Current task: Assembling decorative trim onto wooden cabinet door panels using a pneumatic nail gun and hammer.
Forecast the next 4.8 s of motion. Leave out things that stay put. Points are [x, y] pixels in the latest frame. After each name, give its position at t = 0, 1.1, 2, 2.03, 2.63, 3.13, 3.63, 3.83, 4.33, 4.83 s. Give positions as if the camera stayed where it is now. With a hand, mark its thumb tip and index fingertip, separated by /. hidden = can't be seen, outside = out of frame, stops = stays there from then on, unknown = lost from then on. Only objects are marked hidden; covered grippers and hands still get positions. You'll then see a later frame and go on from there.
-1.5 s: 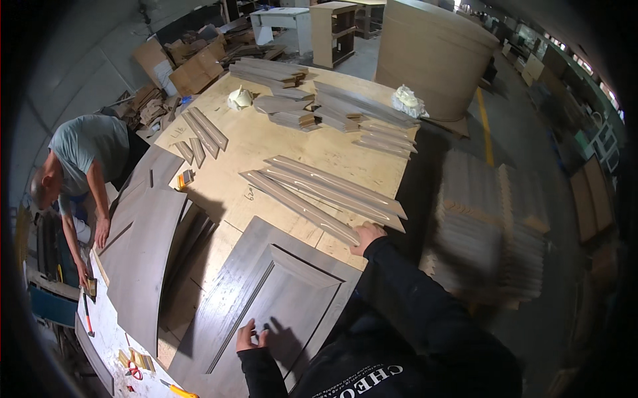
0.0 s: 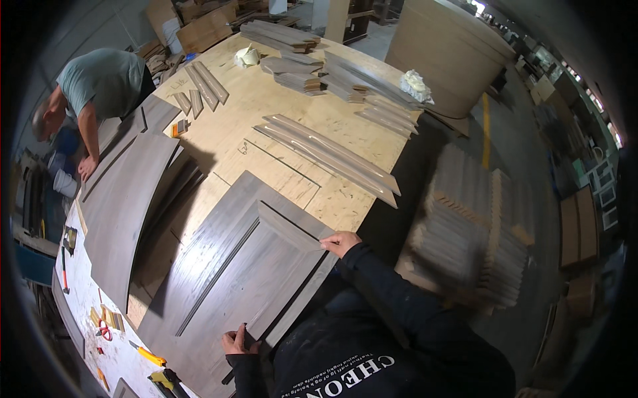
long mitered trim strip: [287, 306] [289, 307] [294, 305] [295, 303] [292, 319] [295, 309] [297, 295] [290, 315] [275, 335] [275, 335]
short mitered trim strip: [382, 123] [382, 123] [382, 123] [382, 123] [382, 123] [382, 123] [376, 123] [361, 131] [294, 262] [206, 363]
left hand: [260, 346]/[242, 328] [265, 341]/[246, 328] [249, 330]/[235, 319] [247, 326]/[234, 315] [286, 303]/[271, 296] [346, 279]/[328, 266] [343, 289]/[334, 278] [341, 296]/[330, 289] [297, 284]/[285, 275] [215, 364]/[209, 331]
right hand: [323, 245]/[323, 243] [326, 250]/[324, 244] [375, 242]/[376, 235] [379, 232]/[382, 223] [365, 221]/[370, 196] [384, 163]/[396, 148] [378, 145]/[391, 129] [362, 150]/[365, 145] [318, 256]/[306, 262] [247, 336]/[244, 334]

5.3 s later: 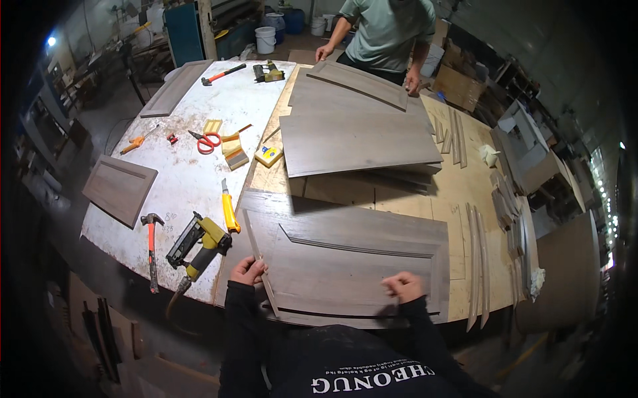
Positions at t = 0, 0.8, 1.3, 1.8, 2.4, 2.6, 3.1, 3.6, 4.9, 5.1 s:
grey wooden cabinet door panel: [349, 281] [349, 281] [349, 281] [358, 280] [361, 290] [362, 297] [355, 295] [325, 308] [324, 302] [323, 301]
long mitered trim strip: [349, 321] [349, 321] [349, 321] [349, 321] [361, 323] [367, 329] [364, 329] [330, 343] [334, 333] [332, 335]
short mitered trim strip: [259, 261] [320, 271] [270, 253] [276, 260] [278, 275] [281, 300] [286, 313] [278, 320] [277, 314] [277, 314]
left hand: [262, 263]/[261, 256] [304, 285]/[314, 266] [275, 278]/[259, 259] [285, 270]/[266, 256] [287, 286]/[270, 281] [292, 307]/[272, 304] [288, 352]/[279, 343] [299, 350]/[291, 343] [305, 352]/[294, 350] [307, 351]/[294, 350]
right hand: [388, 279]/[386, 283] [329, 311]/[316, 294] [362, 284]/[373, 266] [430, 277]/[440, 272] [433, 280]/[443, 272] [439, 273]/[447, 266] [354, 329]/[352, 306] [314, 348]/[306, 338] stops

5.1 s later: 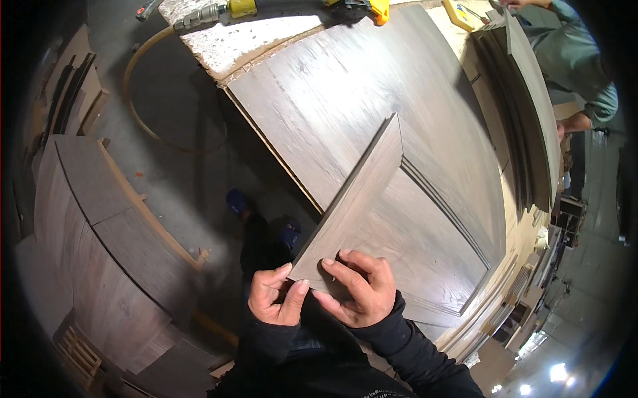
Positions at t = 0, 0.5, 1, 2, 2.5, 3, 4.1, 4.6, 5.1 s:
grey wooden cabinet door panel: [414, 234] [414, 236] [418, 234] [422, 230] [426, 229] [422, 225] [432, 234] [434, 232] [445, 246]
long mitered trim strip: [407, 310] [400, 313] [409, 310] [385, 343] [388, 326] [402, 308] [436, 279] [440, 283] [481, 293]
short mitered trim strip: [349, 202] [350, 203] [350, 202] [369, 192] [370, 191] [367, 191] [360, 190] [359, 186] [366, 191]
left hand: [304, 284]/[286, 269] [308, 286]/[291, 258] [303, 285]/[291, 261] [324, 266]/[311, 243] [316, 266]/[308, 250] [307, 263]/[303, 247] [294, 267]/[302, 249] [289, 263]/[296, 254] [273, 86]/[282, 31]
right hand: [322, 292]/[331, 265] [323, 290]/[340, 261] [324, 292]/[335, 265] [337, 269]/[351, 240] [336, 273]/[346, 246] [334, 272]/[353, 245] [329, 275]/[347, 252] stops

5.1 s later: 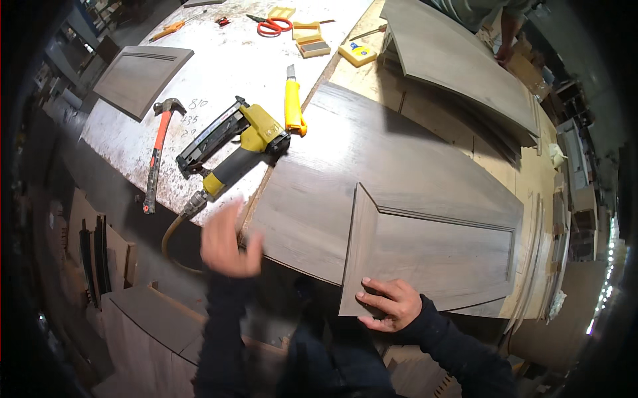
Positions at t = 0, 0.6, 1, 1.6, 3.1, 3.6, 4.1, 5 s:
grey wooden cabinet door panel: [439, 254] [434, 252] [428, 250] hidden [442, 255] [430, 267] [441, 256] [433, 257]
long mitered trim strip: [437, 298] [434, 298] [430, 301] hidden [437, 303] [451, 299] [466, 272] [459, 271]
short mitered trim strip: [359, 251] [360, 249] [361, 249] hidden [366, 250] [349, 292] [363, 315] [364, 317]
yellow pneumatic nail gun: [234, 144] [236, 266] [276, 311] [286, 313] [228, 153] stops
left hand: [259, 229]/[241, 200] [239, 271]/[241, 250] [276, 330]/[281, 309] [284, 328]/[291, 311] [308, 179]/[304, 136] [349, 241]/[343, 226] [342, 315]/[334, 288] [341, 308]/[341, 288]

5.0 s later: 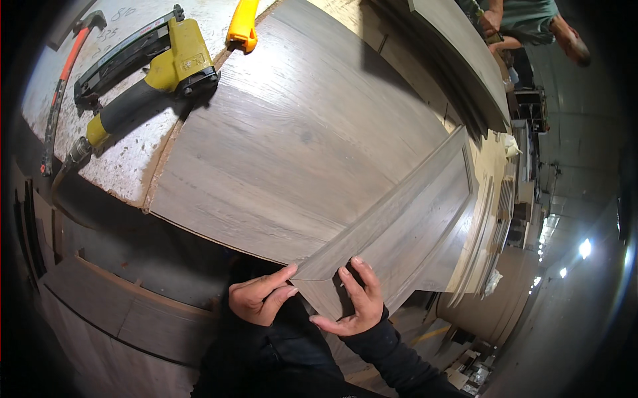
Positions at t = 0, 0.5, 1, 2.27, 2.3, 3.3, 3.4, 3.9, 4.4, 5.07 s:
grey wooden cabinet door panel: [404, 234] [405, 236] [409, 236] [433, 231] [433, 231] [431, 229] stops
long mitered trim strip: [434, 254] [434, 252] [437, 255] [454, 252] stops
short mitered trim strip: [321, 300] [323, 299] [324, 300] [356, 314] [351, 316] [346, 311] stops
yellow pneumatic nail gun: [148, 78] [148, 78] [148, 78] [148, 78] [148, 78] [202, 223] [242, 293] [260, 286] [261, 286] [263, 280]
left hand: [292, 290]/[291, 267] [292, 287]/[291, 270] [292, 284]/[287, 271] [324, 311]/[318, 301] [325, 308]/[318, 300] [198, 254]/[197, 212] [241, 312]/[243, 275] [255, 311]/[265, 283] [258, 313]/[267, 285] [265, 312]/[271, 283]
right hand: [315, 317]/[342, 270] [317, 315]/[340, 271] [314, 315]/[332, 274] [347, 326]/[351, 297] [347, 325]/[351, 296] unknown

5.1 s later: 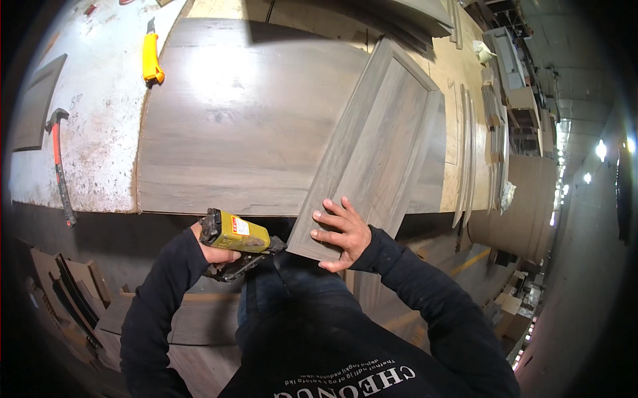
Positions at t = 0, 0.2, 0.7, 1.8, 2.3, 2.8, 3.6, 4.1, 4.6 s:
grey wooden cabinet door panel: [379, 149] [384, 155] [374, 157] [318, 158] [347, 137] [350, 132] [354, 132] [353, 134] [349, 134]
long mitered trim strip: [417, 169] [420, 176] [410, 179] [332, 113] [341, 82] stops
short mitered trim strip: [323, 251] [326, 250] [331, 250] [418, 195] [445, 120] stops
yellow pneumatic nail gun: [237, 237] [211, 228] [134, 120] stops
left hand: [239, 261]/[242, 237] [208, 245]/[206, 217] [289, 233]/[281, 207] [182, 184]/[171, 177] [266, 221]/[252, 218] [280, 226]/[268, 222] [272, 234]/[264, 227] stops
right hand: [325, 264]/[314, 235] [327, 262]/[316, 232] [363, 250]/[385, 230] [398, 188]/[417, 176] [376, 119]/[382, 97] [300, 222]/[289, 203] [296, 222]/[283, 198] stops

